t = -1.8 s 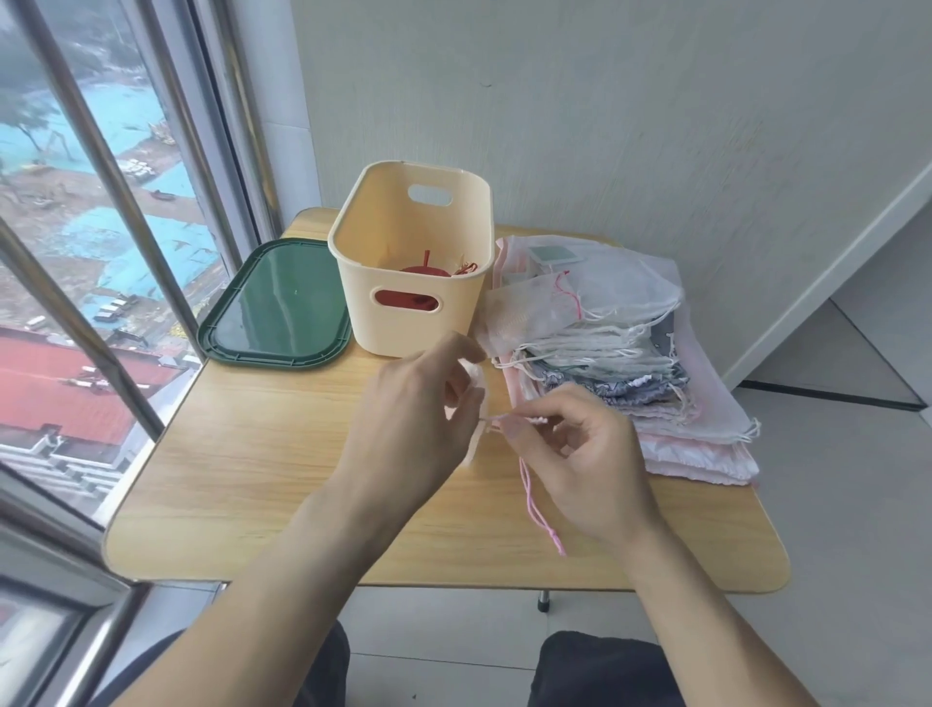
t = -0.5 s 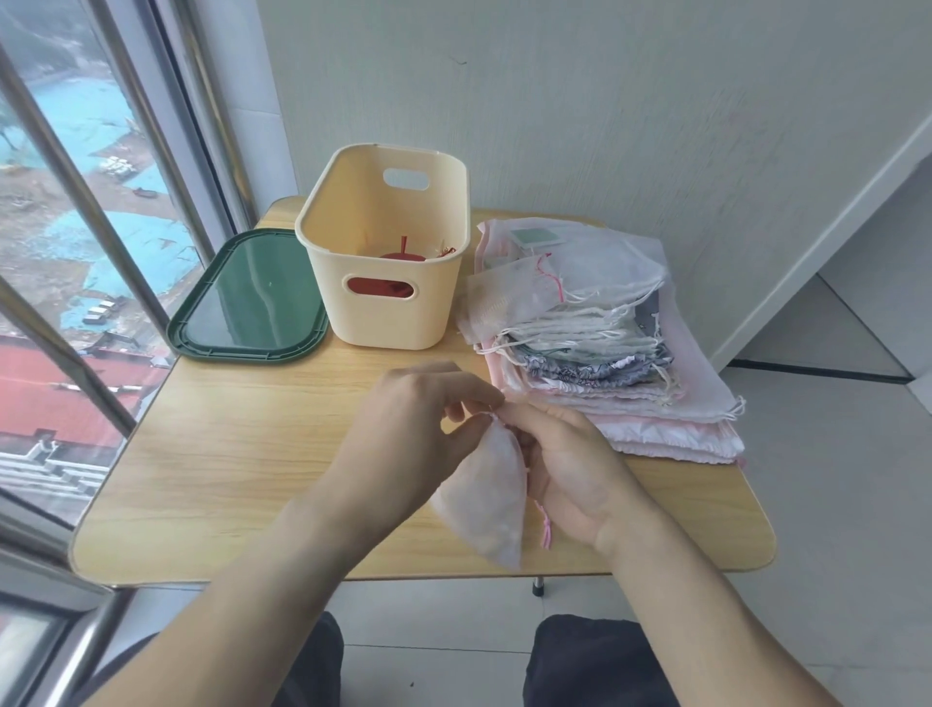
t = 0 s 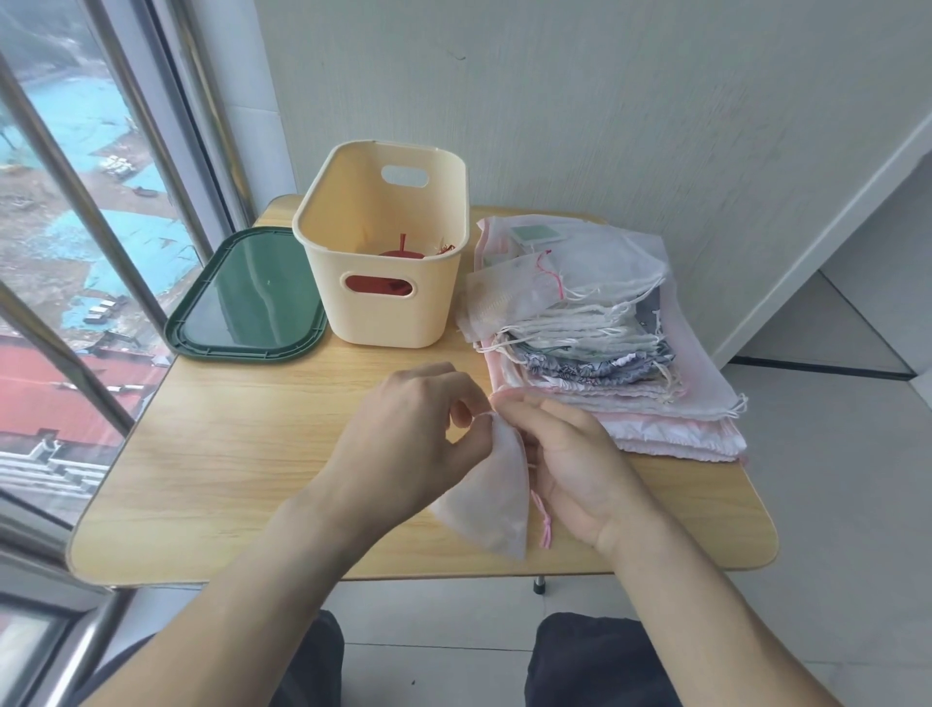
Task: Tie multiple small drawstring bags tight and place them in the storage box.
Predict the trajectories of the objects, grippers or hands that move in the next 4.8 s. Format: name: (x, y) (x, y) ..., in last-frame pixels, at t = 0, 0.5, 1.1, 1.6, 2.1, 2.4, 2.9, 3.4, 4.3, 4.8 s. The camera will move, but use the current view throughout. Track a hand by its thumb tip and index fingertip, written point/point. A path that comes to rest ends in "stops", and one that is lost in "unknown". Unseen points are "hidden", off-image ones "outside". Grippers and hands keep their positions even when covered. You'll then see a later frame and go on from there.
white mesh bag with pale drawstring: (488, 493) (479, 496) (496, 482) (487, 477) (485, 479) (482, 480) (496, 485) (514, 493) (512, 472) (512, 489)
left hand: (490, 419)/(489, 422) (493, 426)/(478, 442) (506, 430)/(493, 442) (486, 411)/(483, 434) (489, 409)/(495, 417) (487, 408)/(492, 420) (499, 414)/(501, 430) (506, 421)/(501, 433) (527, 409)/(523, 415) (513, 423)/(510, 433)
right hand: (489, 401)/(481, 412) (492, 430)/(502, 399) (508, 414)/(501, 408) (503, 414)/(504, 412) (510, 407)/(509, 411) (506, 409)/(505, 415) (503, 427)/(507, 442) (512, 419)/(501, 442) (535, 413)/(496, 409) (552, 422)/(510, 402)

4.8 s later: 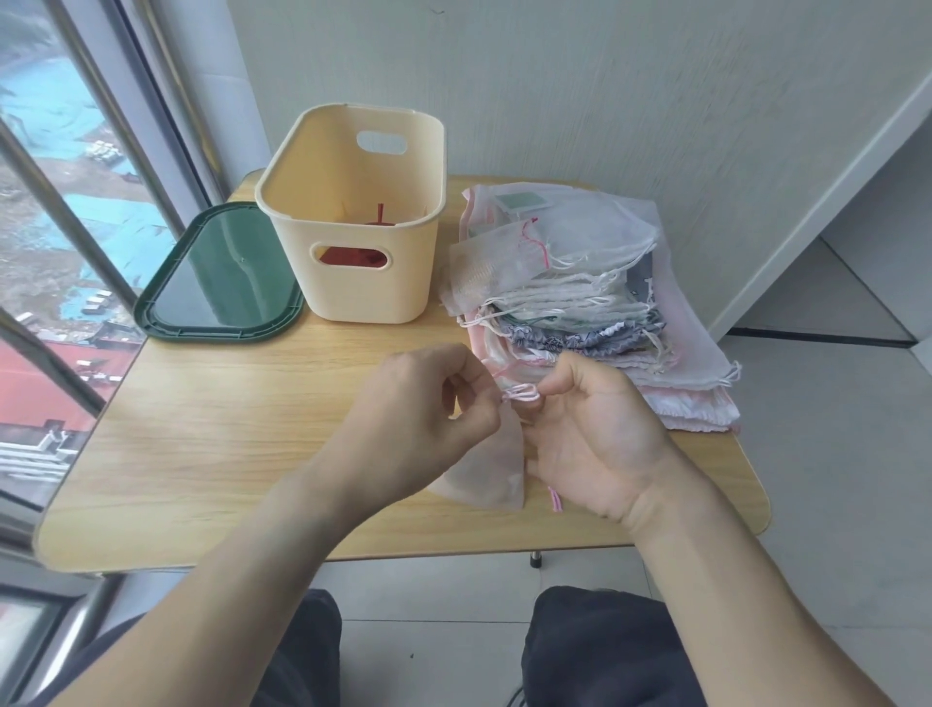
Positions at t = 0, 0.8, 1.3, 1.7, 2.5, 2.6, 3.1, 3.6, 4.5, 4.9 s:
white mesh bag with pale drawstring: (486, 464) (490, 474) (487, 479) (483, 495) (428, 237) (384, 143) (348, 183) (320, 214) stops
white mesh bag with bright pink drawstring: (499, 257) (499, 257) (499, 257) (499, 257) (499, 257) (499, 257) (499, 257) (526, 250) (477, 398) (445, 420)
left hand: (492, 396)/(488, 406) (497, 398)/(488, 409) (493, 392)/(511, 366) (525, 406)/(528, 423) (382, 146)/(378, 161) (321, 68)/(318, 73) (362, 165)/(343, 166) (524, 282)/(506, 239) (486, 335)/(486, 319) (461, 348)/(423, 387)
right hand: (532, 394)/(491, 375) (534, 403)/(538, 405) (521, 387)/(501, 380) (559, 336)/(533, 363) (549, 316)/(534, 334) (545, 314)/(534, 332) (530, 319)/(520, 350) (546, 315)/(535, 344) (506, 309)/(494, 337) (528, 303)/(502, 338)

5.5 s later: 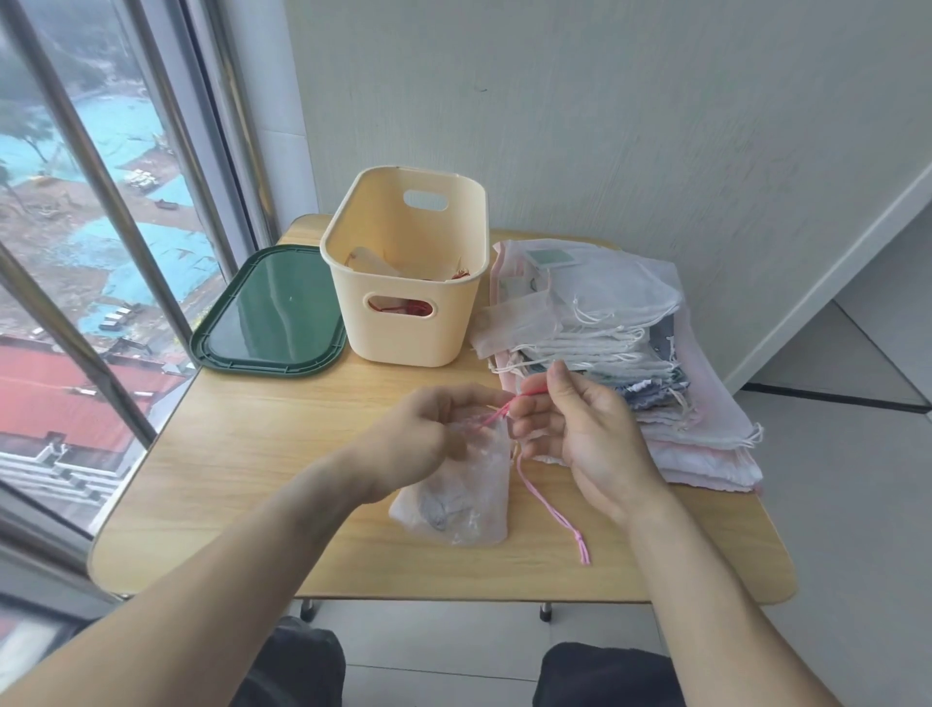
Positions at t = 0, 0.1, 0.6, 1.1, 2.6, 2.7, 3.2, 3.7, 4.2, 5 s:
white mesh bag with bright pink drawstring: (459, 491) (458, 493) (472, 505) (465, 388) (488, 479) (475, 477) (497, 484) (513, 472) (523, 507) (537, 501)
left hand: (468, 453)/(514, 413) (484, 442)/(509, 418) (515, 428)/(514, 457) (463, 371)/(487, 364) (464, 422)/(471, 436) (464, 416)/(471, 427) (502, 402)/(505, 398) (509, 422)/(514, 423) (489, 439)/(494, 443) (517, 418)/(508, 427)
right hand: (550, 363)/(519, 390) (548, 364)/(516, 388) (603, 355)/(580, 385) (499, 420)/(493, 445) (488, 407)/(485, 410) (494, 404)/(491, 407) (521, 399)/(500, 400) (527, 380)/(516, 401) (508, 397)/(505, 413) (529, 384)/(504, 405)

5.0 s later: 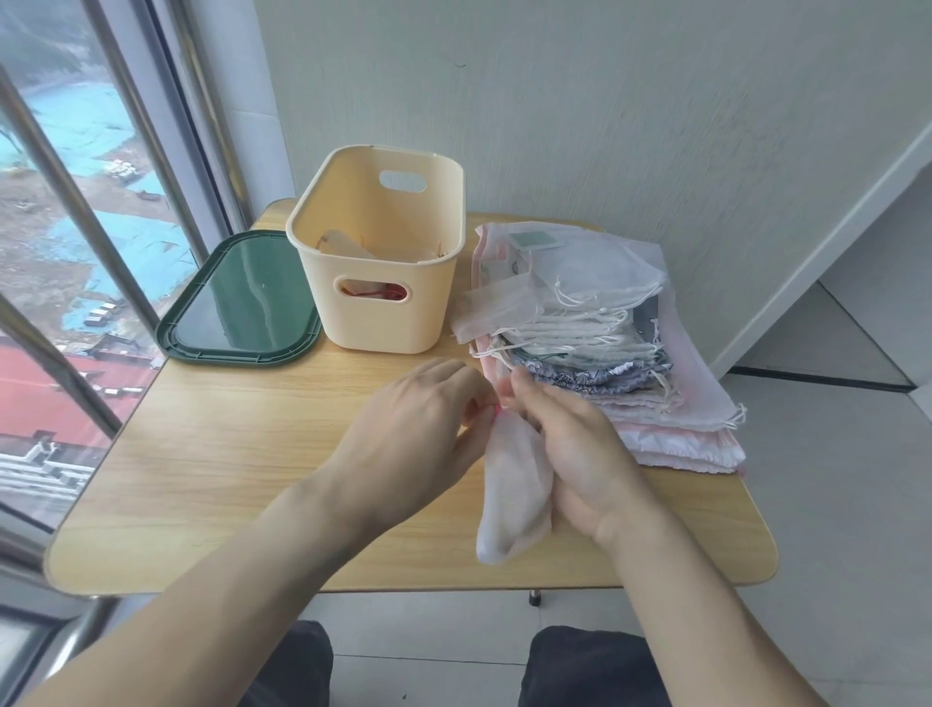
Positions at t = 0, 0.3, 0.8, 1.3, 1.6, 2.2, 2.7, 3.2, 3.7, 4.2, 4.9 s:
white mesh bag with bright pink drawstring: (514, 488) (505, 483) (504, 480) (505, 484) (507, 489) (507, 485) (505, 503) (514, 527) (521, 514) (465, 508) (466, 519)
left hand: (493, 404)/(484, 413) (473, 405)/(470, 420) (476, 414)/(469, 436) (478, 416)/(468, 452) (479, 425)/(472, 457) (462, 426)/(468, 446) (455, 438)/(454, 456) (449, 461)/(447, 479) (471, 431)/(458, 453) (458, 420)/(499, 404) (503, 426)/(507, 455)
right hand: (505, 368)/(481, 390) (470, 426)/(486, 400) (483, 424)/(491, 401) (476, 411)/(488, 392) (484, 426)/(495, 403) (482, 411)/(467, 406) (467, 431)/(454, 431) (468, 454)/(471, 463) (481, 429)/(487, 429) (502, 397)/(497, 379) (518, 374)/(511, 391)

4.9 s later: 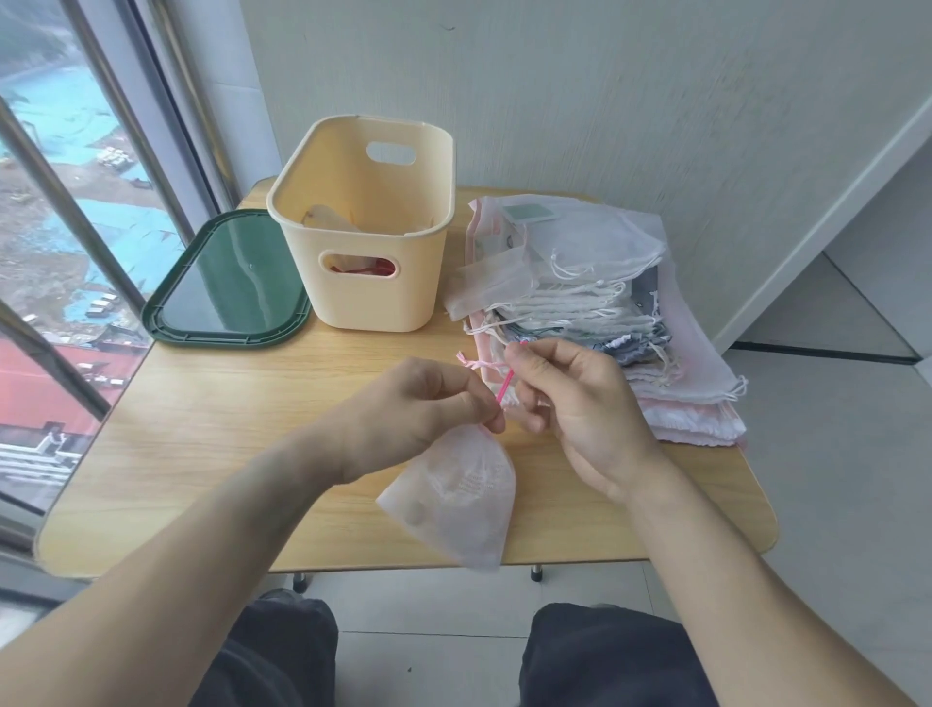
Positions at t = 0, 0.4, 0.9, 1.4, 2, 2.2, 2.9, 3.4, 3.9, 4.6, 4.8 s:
white mesh bag with bright pink drawstring: (459, 496) (458, 493) (406, 230) (412, 231) (349, 230) stops
white mesh bag with pale drawstring: (488, 281) (488, 281) (488, 281) (488, 281) (513, 280) (509, 290) (460, 427) (428, 469) (428, 465) (430, 467) (456, 399)
left hand: (495, 402)/(500, 431) (498, 391)/(493, 435) (370, 135)/(362, 131) (413, 227)/(397, 236) (505, 297)/(491, 290) (507, 298)/(498, 296) (486, 391)/(473, 364) (485, 398)/(468, 380) (470, 380)/(463, 415) (450, 383)/(471, 401) (458, 356)/(470, 367)
right hand: (510, 347)/(504, 366) (524, 332)/(523, 362) (549, 326)/(535, 354) (543, 315)/(529, 343) (576, 309)/(562, 332) (580, 307)/(565, 330) (495, 328)/(484, 375) (477, 358)/(470, 406) (518, 335)/(504, 396) (487, 361)/(475, 417) (474, 385)/(438, 417)

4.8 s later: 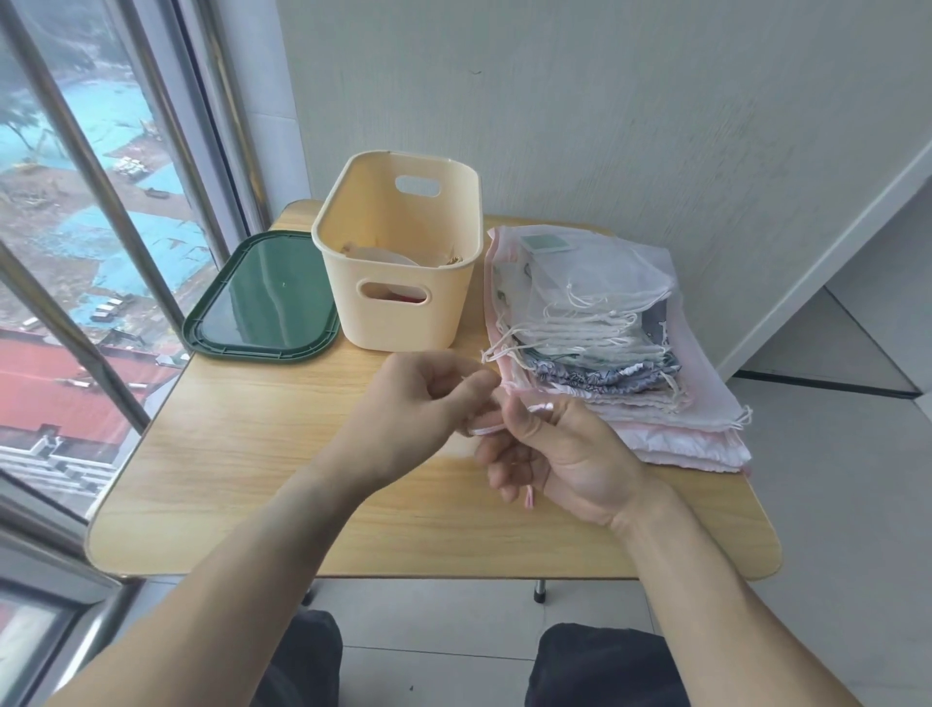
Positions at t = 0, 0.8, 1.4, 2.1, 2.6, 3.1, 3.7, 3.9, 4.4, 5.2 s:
white mesh bag with pale drawstring: (485, 418) (519, 417) (485, 483) (506, 499) (531, 496) (525, 468) (510, 469) (510, 475) (519, 476) (515, 496)
left hand: (486, 378)/(496, 389) (485, 420)/(500, 364) (469, 417)/(475, 391) (491, 410)/(504, 391) (509, 400)/(514, 399) (494, 412)/(490, 432) (499, 406)/(490, 433) (504, 417)/(491, 446) (495, 415)/(495, 438) (496, 419)/(501, 427)
right hand: (505, 407)/(470, 435) (473, 404)/(481, 427) (483, 390)/(485, 416) (502, 381)/(486, 398) (503, 391)/(499, 411) (504, 418)/(518, 382) (502, 418)/(505, 429) (504, 423)/(515, 433) (510, 409)/(510, 404) (509, 426)/(513, 445)

